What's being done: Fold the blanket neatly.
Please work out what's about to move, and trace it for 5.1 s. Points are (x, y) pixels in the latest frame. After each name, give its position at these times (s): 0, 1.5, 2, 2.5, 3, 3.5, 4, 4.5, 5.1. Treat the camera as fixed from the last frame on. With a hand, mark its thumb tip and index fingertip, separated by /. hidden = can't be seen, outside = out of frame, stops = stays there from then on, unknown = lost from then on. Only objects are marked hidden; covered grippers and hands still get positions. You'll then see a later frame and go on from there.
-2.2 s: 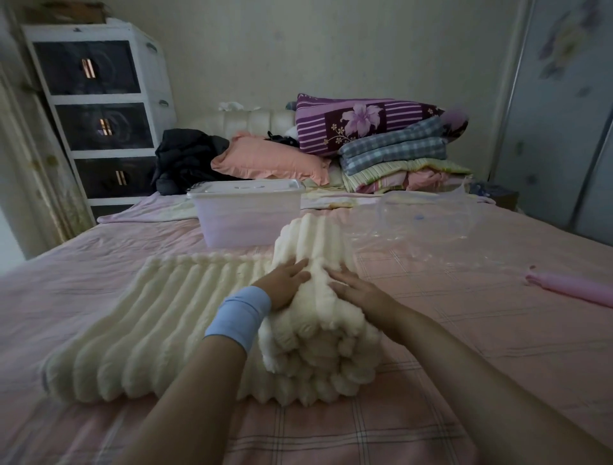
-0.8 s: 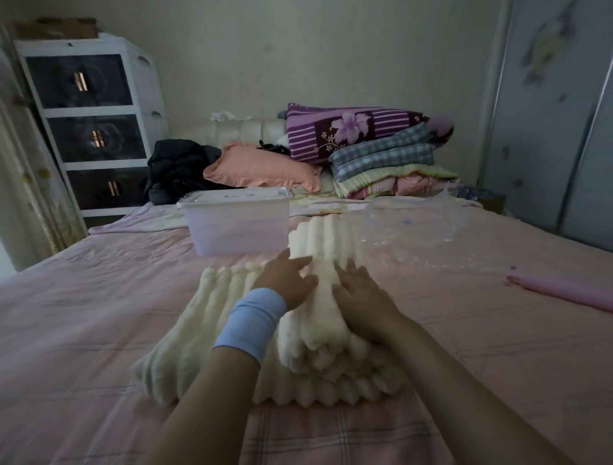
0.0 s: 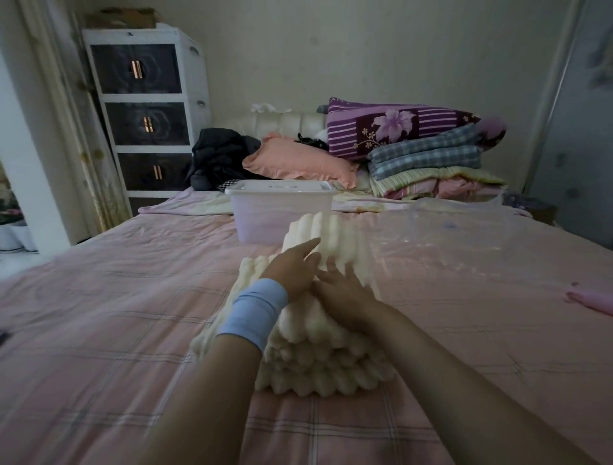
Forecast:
cream ribbed fluffy blanket: (316, 312) (353, 288) (397, 302) (355, 288) (308, 283) (261, 259) (250, 261) (250, 259) (397, 282)
left hand: (314, 255)/(316, 240) (343, 249)/(333, 238) (380, 257)/(377, 244) (332, 267)/(333, 263) (319, 268)/(302, 242) (305, 264)/(294, 246) (267, 285)/(266, 255) (272, 287)/(270, 244) (344, 299)/(366, 247)
right hand: (310, 279)/(308, 262) (373, 256)/(373, 252) (399, 266)/(424, 250) (385, 279)/(381, 264) (339, 246)/(333, 232) (290, 276)/(284, 252) (290, 275)/(258, 214) (287, 266)/(276, 245) (395, 295)/(407, 271)

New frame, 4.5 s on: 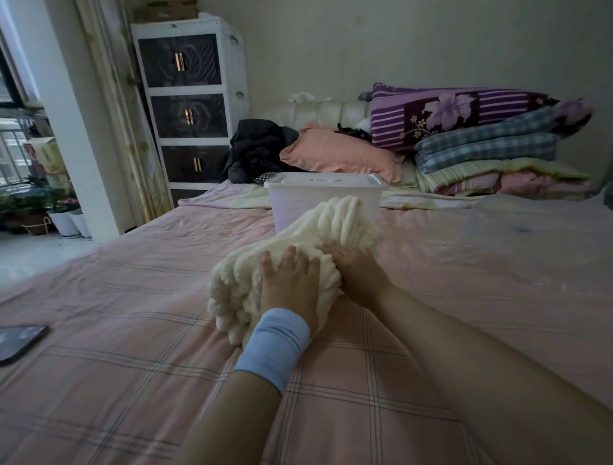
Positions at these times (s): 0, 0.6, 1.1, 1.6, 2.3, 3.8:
cream ribbed fluffy blanket: (292, 264) (467, 302) (451, 303) (596, 265) outside outside
left hand: (319, 299)/(317, 248) (409, 321)/(441, 259) (417, 346)/(443, 259) (534, 292)/(589, 245) outside outside/(604, 252)
right hand: (334, 272)/(321, 247) (483, 324)/(496, 292) (508, 346)/(508, 266) outside outside outside

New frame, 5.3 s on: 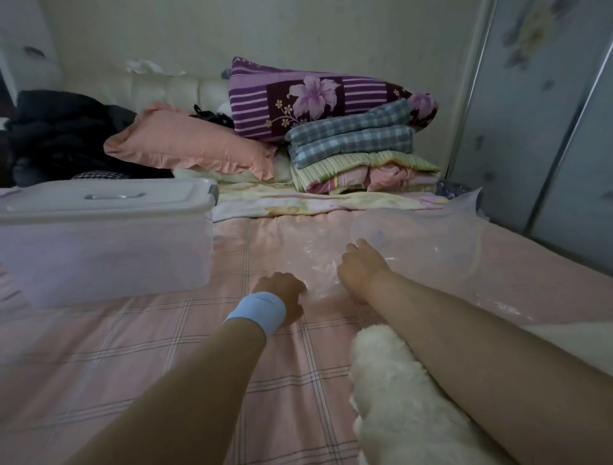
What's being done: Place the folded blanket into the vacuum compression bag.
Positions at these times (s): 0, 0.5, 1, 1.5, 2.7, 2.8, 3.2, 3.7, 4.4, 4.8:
clear vacuum bag with blue valve: (402, 254) (340, 224) outside outside outside outside hidden outside outside outside
left hand: (301, 305)/(304, 285) (185, 279)/(212, 245) unknown
right hand: (352, 274)/(348, 272) (325, 267)/(298, 261) outside outside outside outside outside outside outside outside

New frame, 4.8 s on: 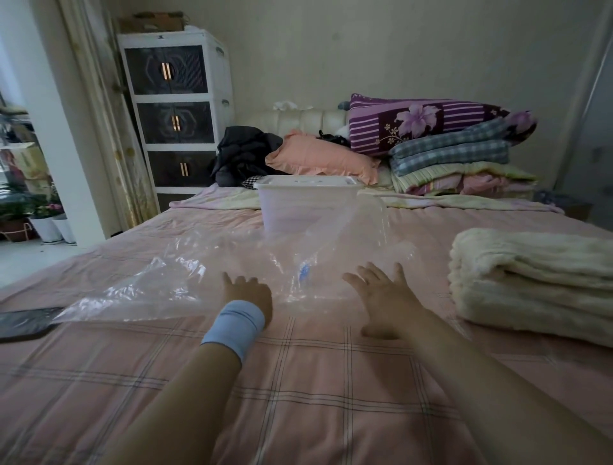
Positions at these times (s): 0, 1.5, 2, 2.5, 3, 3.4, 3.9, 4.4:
cream ribbed fluffy blanket: (536, 283) (536, 283) (536, 283) (536, 283) (536, 283) (536, 283) (536, 283) outside
clear vacuum bag with blue valve: (263, 268) (255, 196) (241, 243) (243, 272) (245, 297) (270, 302) (248, 300) (248, 300)
left hand: (268, 306)/(265, 289) (333, 196)/(330, 195) (292, 242)/(286, 227) (290, 306)/(271, 306) (292, 338)/(272, 299) (303, 326)/(299, 290) (355, 302)/(342, 274) (490, 249)/(491, 229)
right hand: (358, 326)/(345, 276) (450, 224)/(427, 218) (325, 289)/(323, 257) (338, 298)/(331, 294) (333, 315)/(340, 285) (340, 326)/(346, 303) (397, 276)/(396, 242) (501, 330)/(514, 259)

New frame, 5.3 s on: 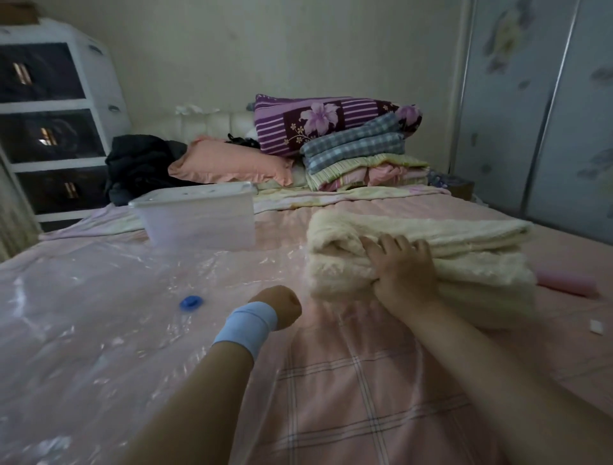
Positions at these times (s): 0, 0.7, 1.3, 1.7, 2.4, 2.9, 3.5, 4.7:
cream ribbed fluffy blanket: (421, 267) (387, 259) (352, 287) (313, 287) (300, 287) (234, 283) (219, 274) (175, 289)
clear vacuum bag with blue valve: (134, 340) (119, 337) (100, 332) (84, 341) (105, 339) (85, 338) (89, 332) (72, 330)
left hand: (298, 306)/(297, 309) (254, 298)/(257, 303) (251, 232)/(256, 235) (259, 257)/(265, 266) (268, 260)/(274, 241) (243, 255)/(256, 235) (252, 245)/(265, 223) (220, 262)/(218, 239)
right hand: (382, 282)/(369, 243) (336, 279)/(338, 237) (303, 296)/(287, 284) (253, 301)/(247, 287) (322, 338)/(322, 261) (259, 317)/(259, 267) (257, 266)/(263, 244) (215, 264)/(235, 257)

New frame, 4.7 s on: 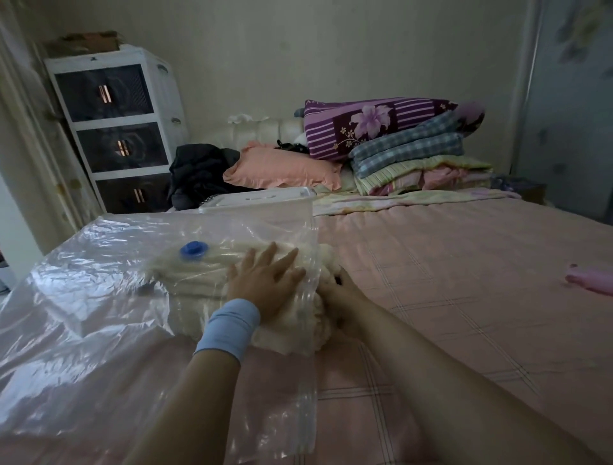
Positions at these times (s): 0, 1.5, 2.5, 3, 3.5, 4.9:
cream ribbed fluffy blanket: (249, 292) (202, 304) (204, 244) (308, 159) outside outside
clear vacuum bag with blue valve: (158, 326) (104, 329) (147, 247) (248, 131) outside outside
left hand: (301, 269)/(296, 245) (301, 400)/(280, 372) (289, 234)/(290, 240) (318, 59)/(331, 66) outside outside
right hand: (296, 271)/(309, 264) (291, 349)/(268, 296) (296, 295)/(279, 228) (329, 146)/(333, 135) outside outside

